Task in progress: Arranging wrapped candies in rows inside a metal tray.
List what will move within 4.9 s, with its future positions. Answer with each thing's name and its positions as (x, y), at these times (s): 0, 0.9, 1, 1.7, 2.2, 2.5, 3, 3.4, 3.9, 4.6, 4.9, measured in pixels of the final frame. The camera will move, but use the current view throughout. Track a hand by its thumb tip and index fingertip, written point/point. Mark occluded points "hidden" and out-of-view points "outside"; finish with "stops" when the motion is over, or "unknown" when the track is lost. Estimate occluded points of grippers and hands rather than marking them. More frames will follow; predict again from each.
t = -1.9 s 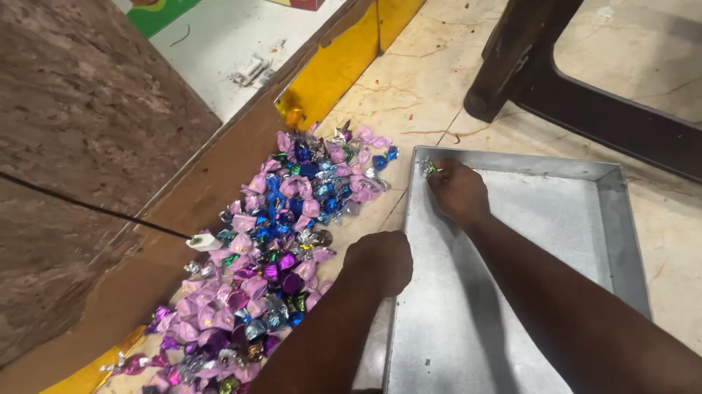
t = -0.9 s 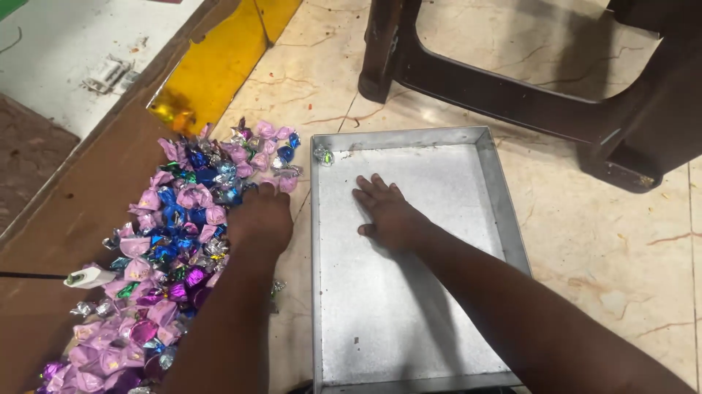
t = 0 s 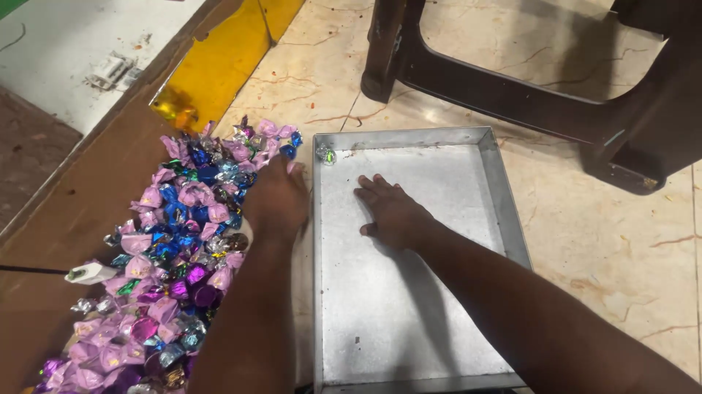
pink wrapped candy: (294, 167) (367, 190) (371, 196) (356, 191) (357, 159) (356, 158) (346, 151) stops
silver foil candy: hidden (272, 238) (272, 238) (272, 238) (272, 238) (272, 238) (272, 238) (272, 238) (272, 238) (291, 203) (299, 188)
left hand: (296, 173)/(286, 169) (368, 208)/(367, 197) (363, 195)/(353, 182) (322, 175)/(313, 182) (325, 171)/(304, 177) (326, 169)/(304, 177) (323, 172)/(314, 181) (324, 170)/(318, 180) (326, 176)/(314, 186) (272, 242)/(274, 236) (306, 193)/(296, 184)
right hand: (363, 234)/(358, 190) (374, 210)/(373, 196) (382, 215)/(379, 203) (369, 196)/(358, 177) (363, 173)/(375, 153) (355, 203)/(353, 174) (346, 199)/(353, 164) (345, 200)/(343, 167) (342, 203)/(348, 164) (357, 218)/(359, 186) (357, 217)/(359, 185)

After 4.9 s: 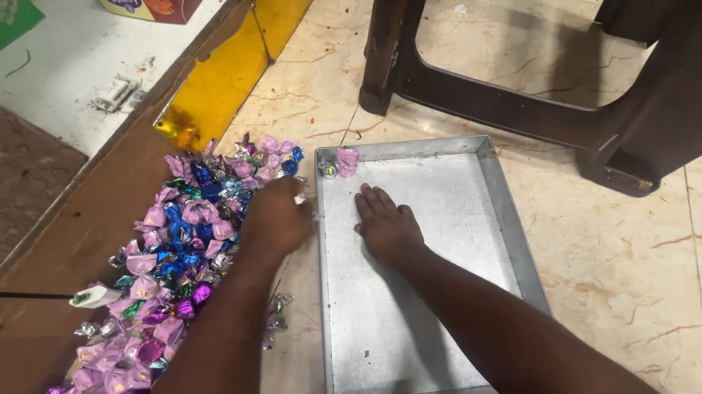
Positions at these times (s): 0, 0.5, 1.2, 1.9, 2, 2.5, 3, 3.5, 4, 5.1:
silver foil candy: (302, 200) (366, 226) (380, 198) (379, 206) (377, 203) (370, 177) (355, 160) stops
pink wrapped candy: (267, 199) (267, 199) (267, 199) (267, 199) (267, 199) (267, 199) (267, 199) (267, 199) (257, 198) (367, 214)
left hand: (309, 205)/(298, 196) (352, 228)/(352, 221) (353, 223)/(348, 215) (373, 217)/(335, 191) (367, 214)/(344, 197) (366, 212)/(353, 183) (358, 210)/(352, 182) (365, 210)/(357, 194) (272, 227)/(270, 222) (364, 214)/(356, 211)
right hand: (359, 228)/(360, 196) (358, 235)/(362, 216) (375, 215)/(390, 187) (380, 217)/(386, 198) (384, 214)/(385, 198) (373, 187)/(381, 178) (362, 187)/(365, 161) (372, 213)/(371, 181) (364, 245)/(361, 212) (366, 227)/(372, 204)

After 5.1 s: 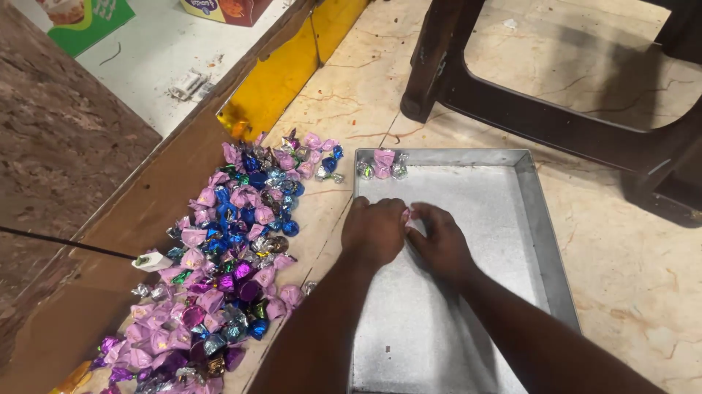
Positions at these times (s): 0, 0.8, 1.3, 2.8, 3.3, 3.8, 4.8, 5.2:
pink wrapped candy: (409, 216) (425, 174) (418, 166) stops
silver foil candy: (326, 174) (326, 174) (326, 174) (315, 173) (402, 192) (427, 224) (447, 177) (439, 169)
left hand: (406, 215)/(397, 213) (408, 236)/(399, 215) (414, 235)/(402, 211) (333, 198)/(330, 193) (407, 197)/(401, 186) (418, 226)/(420, 211) (432, 245)/(430, 220) (432, 243)/(431, 219)
right hand: (406, 229)/(413, 208) (425, 190)/(430, 190) (418, 208)/(420, 183) (420, 226)/(424, 197) (409, 234)/(419, 198) (423, 231)/(429, 216) (449, 182)/(458, 183) (438, 204)/(441, 185)

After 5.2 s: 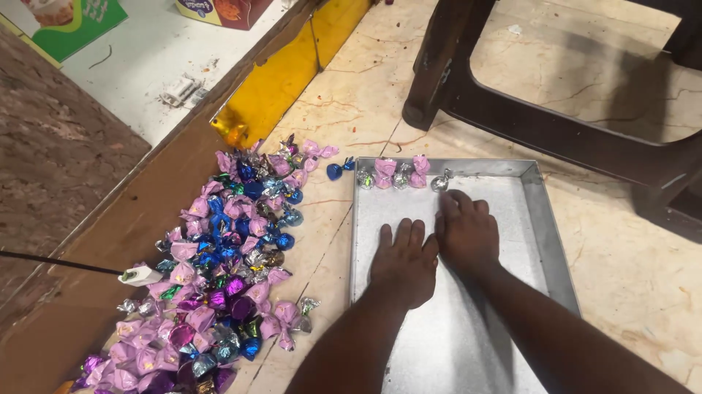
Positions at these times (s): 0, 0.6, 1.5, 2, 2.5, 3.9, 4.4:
dark blue foil candy: (336, 171) (336, 171) (323, 171) (460, 225) (447, 229) (450, 182) (451, 181)
left hand: (434, 260)/(432, 234) (430, 258)/(422, 238) (331, 190)/(326, 183) (457, 243)/(453, 241) (452, 250)/(446, 247) (443, 260)/(447, 238) (337, 189)/(333, 180)
right hand: (440, 218)/(443, 198) (436, 223)/(439, 193) (438, 227)/(443, 201) (460, 260)/(458, 240) (460, 250)/(464, 233) (450, 218)/(453, 197) (447, 231)/(455, 208)

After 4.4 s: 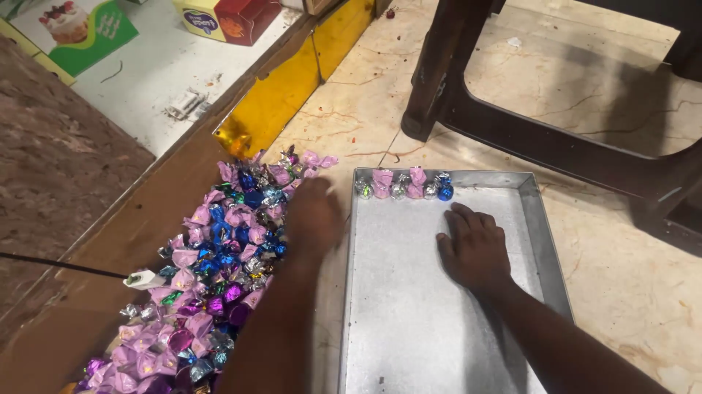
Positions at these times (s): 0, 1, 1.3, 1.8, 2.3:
light blue foil candy: hidden hidden (470, 225) (478, 199) (471, 187)
left hand: (333, 194)/(330, 185) (450, 242)/(445, 239) (437, 259)/(440, 252) (435, 261)/(436, 252) (435, 262)/(433, 256)
right hand: (442, 238)/(450, 214) (441, 263)/(449, 236) (454, 231)/(472, 221) (476, 207)/(491, 203) (469, 212)/(470, 195)

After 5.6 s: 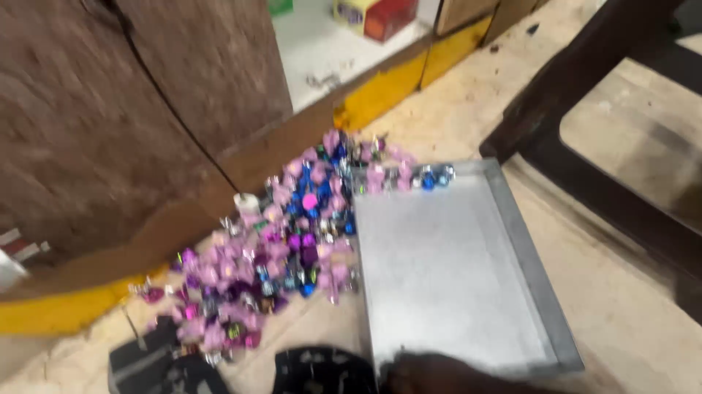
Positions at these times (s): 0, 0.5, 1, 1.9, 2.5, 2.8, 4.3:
rectangular metal tray: (452, 265) (504, 266) (468, 260) stops
pink wrapped candy: hidden hidden hidden (455, 192) (464, 218) (478, 220) (481, 177)
right hand: (403, 392)/(405, 387) (429, 386)/(425, 368) (472, 257)/(470, 251) (463, 244)/(468, 232) (474, 242)/(478, 237) (473, 237)/(481, 223) (465, 207)/(482, 186)

